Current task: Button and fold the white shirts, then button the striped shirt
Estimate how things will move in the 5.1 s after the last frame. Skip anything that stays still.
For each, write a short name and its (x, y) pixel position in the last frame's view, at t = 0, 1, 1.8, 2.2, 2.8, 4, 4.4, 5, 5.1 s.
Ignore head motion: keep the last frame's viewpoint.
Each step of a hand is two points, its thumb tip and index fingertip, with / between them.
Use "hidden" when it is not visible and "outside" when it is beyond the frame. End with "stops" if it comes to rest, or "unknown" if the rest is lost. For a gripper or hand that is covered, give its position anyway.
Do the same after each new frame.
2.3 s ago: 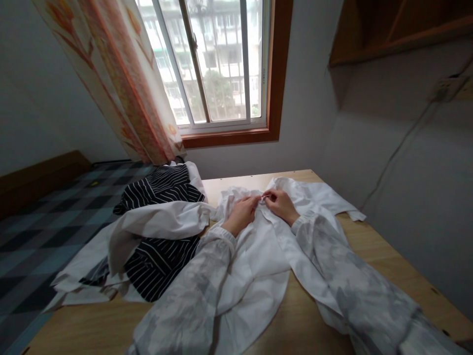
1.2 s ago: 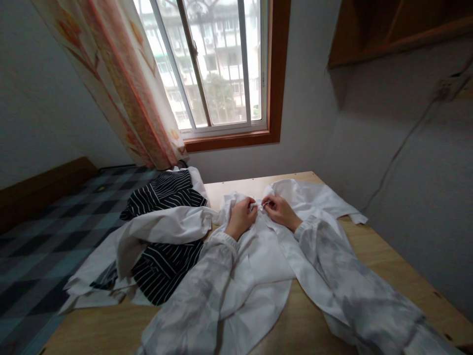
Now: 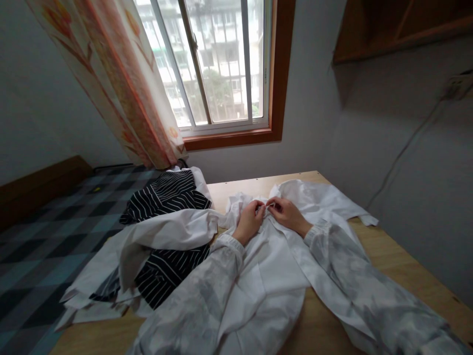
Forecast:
right hand: (269, 208)/(266, 207) (266, 208)/(270, 204) (267, 205)/(267, 205) (268, 205)/(268, 207) (268, 206)/(270, 211) (274, 208)/(272, 196) (274, 218)/(282, 219) (277, 189)/(277, 193) (273, 195)/(273, 199)

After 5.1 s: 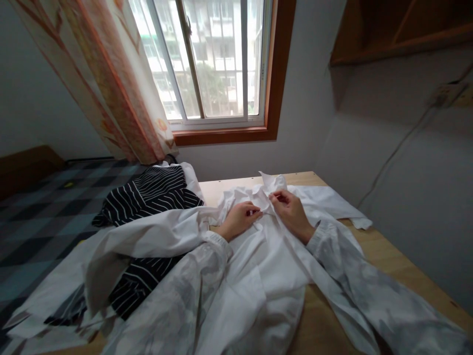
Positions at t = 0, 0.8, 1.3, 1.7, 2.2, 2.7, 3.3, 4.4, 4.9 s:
right hand: (272, 196)/(270, 199) (263, 210)/(262, 209) (262, 210)/(262, 210) (262, 210)/(263, 211) (264, 212)/(262, 212) (264, 212)/(261, 212) (265, 213)/(262, 212) (265, 210)/(267, 212) (264, 209)/(263, 213)

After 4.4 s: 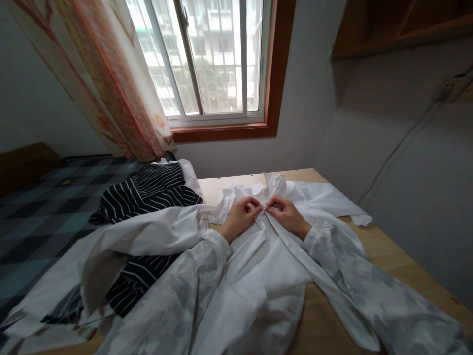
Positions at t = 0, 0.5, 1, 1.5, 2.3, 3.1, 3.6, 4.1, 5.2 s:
white button-up shirt: (271, 241) (270, 240) (269, 241) (267, 235) (259, 212) stops
left hand: (264, 207)/(261, 209) (263, 211)/(259, 213) (257, 207)/(257, 209) (257, 226)/(255, 211) (261, 207)/(253, 204) (251, 201)/(250, 206) (256, 200)/(255, 209) (254, 201)/(254, 209) (259, 203)/(254, 212)
right hand: (265, 207)/(267, 209) (264, 207)/(263, 211) (263, 209)/(261, 206) (286, 246)/(276, 220) (262, 202)/(268, 200) (267, 192)/(268, 192) (262, 194)/(264, 193) (258, 207)/(258, 200) (261, 204)/(262, 207)

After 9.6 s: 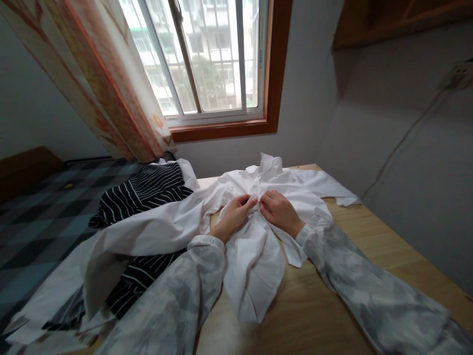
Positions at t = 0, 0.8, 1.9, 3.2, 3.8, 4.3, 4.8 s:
white button-up shirt: (259, 213) (260, 213) (259, 212) (259, 197) stops
left hand: (261, 199)/(257, 206) (262, 200)/(256, 208) (257, 197)/(255, 206) (252, 215)/(252, 213) (234, 195)/(235, 201) (235, 193)/(232, 211) (242, 194)/(245, 209)
right hand: (261, 204)/(261, 209) (261, 203)/(258, 204) (263, 207)/(263, 206) (267, 210)/(274, 208) (283, 191)/(283, 195) (282, 189)/(283, 194) (274, 200)/(275, 201)

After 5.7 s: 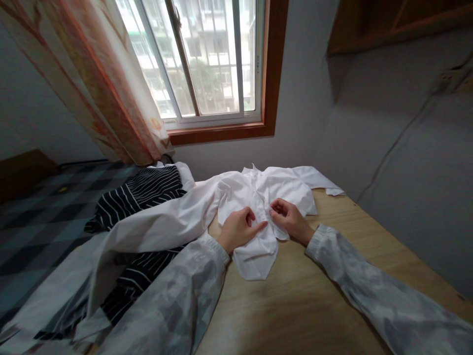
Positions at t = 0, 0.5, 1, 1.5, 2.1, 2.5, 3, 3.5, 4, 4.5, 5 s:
left hand: (268, 223)/(255, 223) (260, 220)/(259, 221) (259, 220)/(257, 220) (262, 217)/(259, 214) (264, 216)/(261, 214) (260, 217)/(259, 215) (262, 217)/(261, 214) (262, 217)/(263, 219) (260, 216)/(262, 219) (260, 217)/(262, 217) (262, 213)/(262, 218)
right hand: (268, 212)/(271, 212) (269, 214)/(273, 215) (264, 214)/(265, 215) (263, 217)/(262, 216) (263, 217)/(263, 216) (262, 218)/(262, 217) (260, 218)/(260, 217) (260, 218)/(261, 218) (259, 218)/(261, 217) (263, 220)/(261, 218) (264, 219)/(263, 219)

